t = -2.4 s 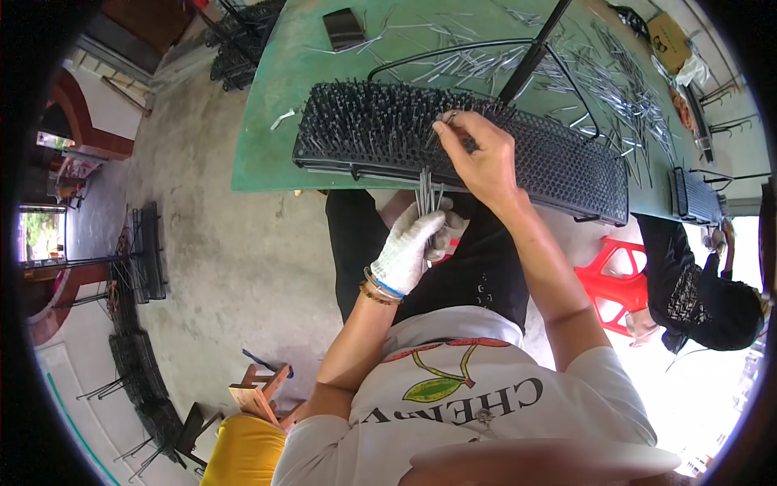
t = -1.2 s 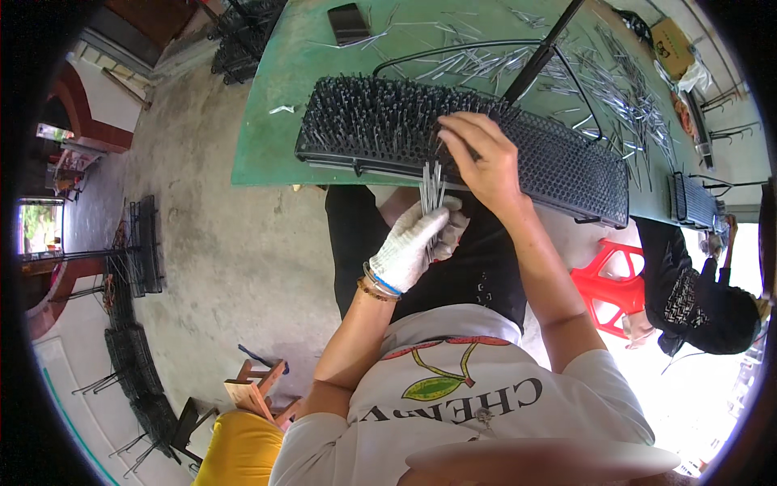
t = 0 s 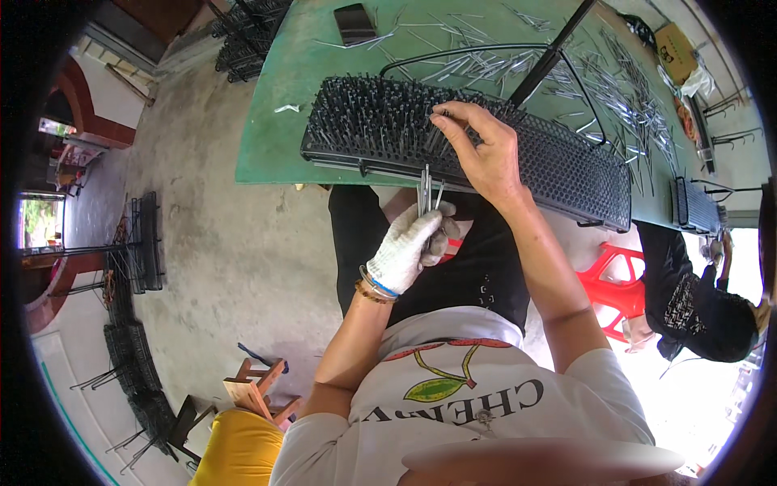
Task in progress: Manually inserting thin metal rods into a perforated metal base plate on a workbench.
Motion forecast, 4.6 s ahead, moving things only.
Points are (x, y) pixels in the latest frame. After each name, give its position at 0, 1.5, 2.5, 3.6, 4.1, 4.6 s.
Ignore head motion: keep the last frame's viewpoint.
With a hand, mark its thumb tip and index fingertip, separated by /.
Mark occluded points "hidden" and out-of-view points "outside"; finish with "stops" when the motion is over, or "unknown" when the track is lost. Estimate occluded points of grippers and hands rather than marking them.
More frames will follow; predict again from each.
small bundle of metal rods: (429, 199) (423, 198) (389, 198) stops
few thin metal rods: hidden (430, 174) (430, 135) (424, 131) (418, 134) (451, 133)
left hand: (437, 213)/(450, 208) (432, 211)/(449, 209) (405, 210)/(420, 204) (396, 206)/(410, 213) stops
right hand: (440, 123)/(441, 109) (428, 176)/(428, 176) (435, 121)/(437, 112) (431, 116)/(431, 108) (424, 115)/(424, 107) (405, 144)/(400, 125)

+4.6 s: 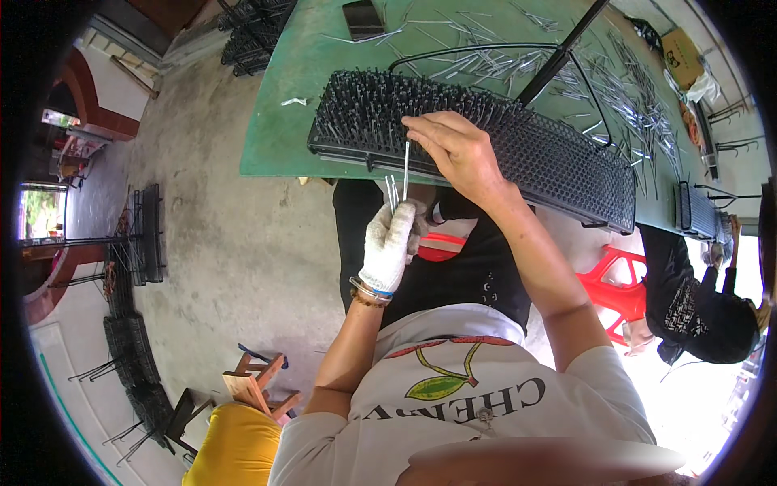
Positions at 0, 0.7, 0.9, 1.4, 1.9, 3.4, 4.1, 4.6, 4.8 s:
small bundle of metal rods: (396, 194) (473, 191) (479, 185) (469, 185) (488, 190) (560, 104) (538, 97) (550, 99) (549, 100)
few thin metal rods: (461, 131) (508, 133) (484, 124) hidden hidden hidden hidden hidden hidden
left hand: (409, 204)/(419, 212) (482, 208)/(492, 214) (476, 197)/(488, 199) (472, 206)/(481, 199) (487, 219)/(493, 220) (510, 198)/(528, 207) (498, 202)/(514, 207) stops
right hand: (415, 140)/(410, 121) (535, 110)/(530, 97) (504, 105)/(502, 95) (477, 129)/(474, 114) (484, 186)/(480, 182) (561, 110)/(563, 101) (541, 100)/(545, 91) (544, 102)/(550, 97) (547, 102)/(553, 97)

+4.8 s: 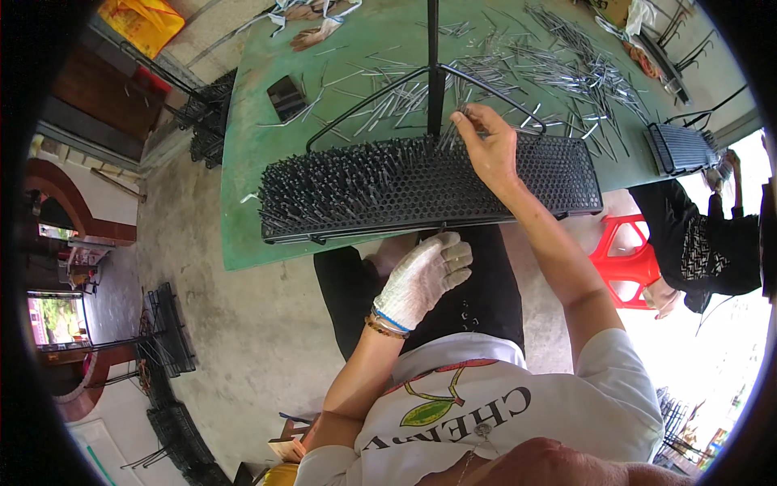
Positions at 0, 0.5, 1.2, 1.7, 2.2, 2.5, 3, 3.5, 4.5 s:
left hand: (436, 244)/(456, 240) (428, 248)/(447, 243) (424, 255)/(445, 248) (419, 222)/(410, 198) (415, 230)/(417, 200) (400, 230)/(404, 202) (401, 206)/(401, 176) (428, 69)/(404, 58) (421, 75)/(421, 60)
right hand: (456, 119)/(463, 110) (444, 137)/(442, 119) (454, 129)/(452, 113) (453, 143)/(453, 129) (587, 166)/(585, 174) (578, 169)/(575, 179) (551, 149)/(549, 142) (518, 96)/(517, 93) (567, 141)/(570, 135)

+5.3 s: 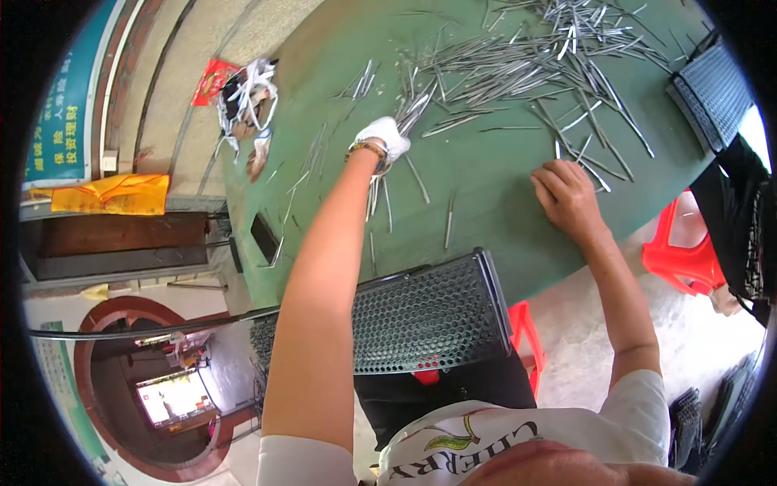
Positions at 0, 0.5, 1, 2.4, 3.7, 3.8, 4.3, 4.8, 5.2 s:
large bundle of metal rods: (410, 114) (417, 119) (432, 130) (498, 74) (522, 78) (508, 70) (439, 50) (410, 42) (389, 111)
left hand: (406, 145)/(390, 136) (404, 145)/(397, 140) (407, 150)/(400, 138) (489, 87)/(465, 60) (505, 101)/(490, 82) (493, 94)/(475, 68) (467, 79)/(451, 59) (441, 60)/(437, 58) (401, 159)/(409, 146)
right hand: (541, 183)/(539, 175) (542, 181)/(542, 174) (541, 179)/(541, 172) (544, 185)/(544, 175) (541, 180)/(541, 172) (540, 178)/(540, 171) (544, 180)/(544, 172) (544, 175)/(544, 169) (530, 126)/(521, 108)

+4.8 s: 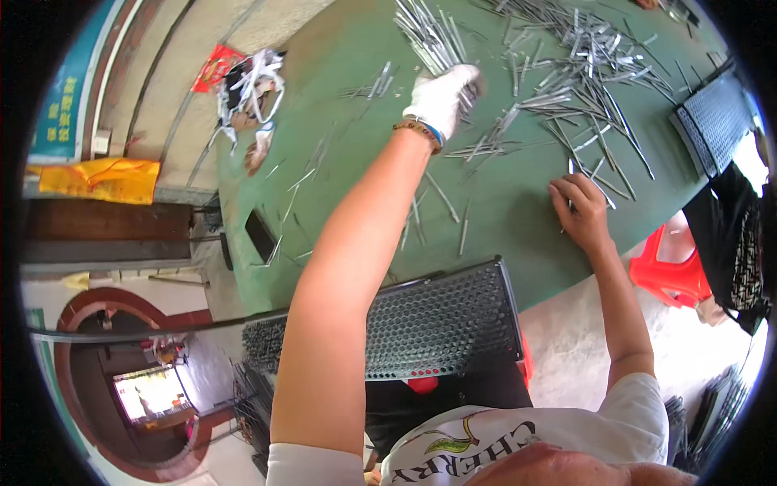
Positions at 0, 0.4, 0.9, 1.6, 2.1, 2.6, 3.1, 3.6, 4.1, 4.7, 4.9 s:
large bundle of metal rods: (437, 49) (421, 125) (418, 292) (351, 373) (357, 384) (349, 383) (348, 384) (351, 388) (347, 389) (340, 393) (336, 392)
few thin metal rods: hidden hidden hidden hidden (371, 371) (356, 374) (327, 332) (321, 298) (327, 299) hidden hidden
left hand: (472, 71)/(466, 68) (451, 165)/(454, 152) (431, 338)/(446, 308) (370, 397)/(362, 387) (379, 405)/(380, 388) (365, 401)/(369, 382) (365, 398)/(369, 386) (366, 402)/(368, 385) (364, 406)/(365, 390) (355, 409)/(361, 392) (352, 408)/(356, 389)
right hand: (556, 190)/(557, 184) (554, 144)/(543, 126) (380, 188)/(370, 189) (381, 366)/(361, 351) (363, 374)/(369, 360) (349, 376)/(353, 365) (320, 328)/(324, 318) (318, 297)/(318, 286) (327, 303)/(325, 291) (324, 335)/(317, 322) (340, 364)/(328, 350)

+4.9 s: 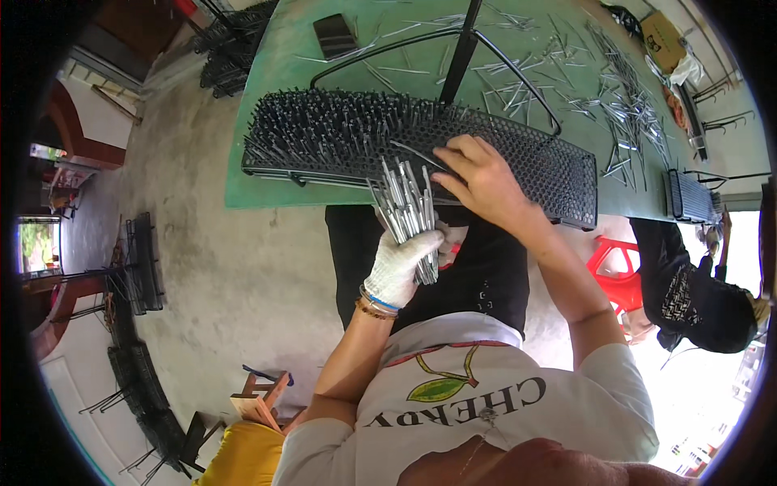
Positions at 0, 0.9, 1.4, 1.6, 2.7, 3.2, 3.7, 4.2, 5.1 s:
large bundle of metal rods: (409, 216) (411, 225) (437, 213) (434, 211) (431, 213) (431, 212) (430, 214) (427, 216) (421, 214)
few thin metal rods: hidden (435, 204) (471, 115) (462, 113) (448, 106) (446, 104) hidden hidden hidden
few thin metal rods: hidden hidden hidden hidden hidden hidden hidden (461, 180) (449, 109)
left hand: (438, 238)/(438, 219) (437, 242)/(440, 230) (463, 229)/(461, 214) (460, 228)/(457, 211) (454, 233)/(459, 225) (454, 233)/(458, 225) (454, 234)/(459, 227) (454, 234)/(459, 223) (449, 233)/(446, 220)
right hand: (442, 178)/(442, 154) (443, 205)/(448, 202) (483, 94)/(479, 89) (469, 93)/(468, 81) (454, 95)/(448, 81) (454, 97)/(454, 76) (449, 112)/(444, 97) (465, 143)/(458, 146) (457, 95)/(455, 83)

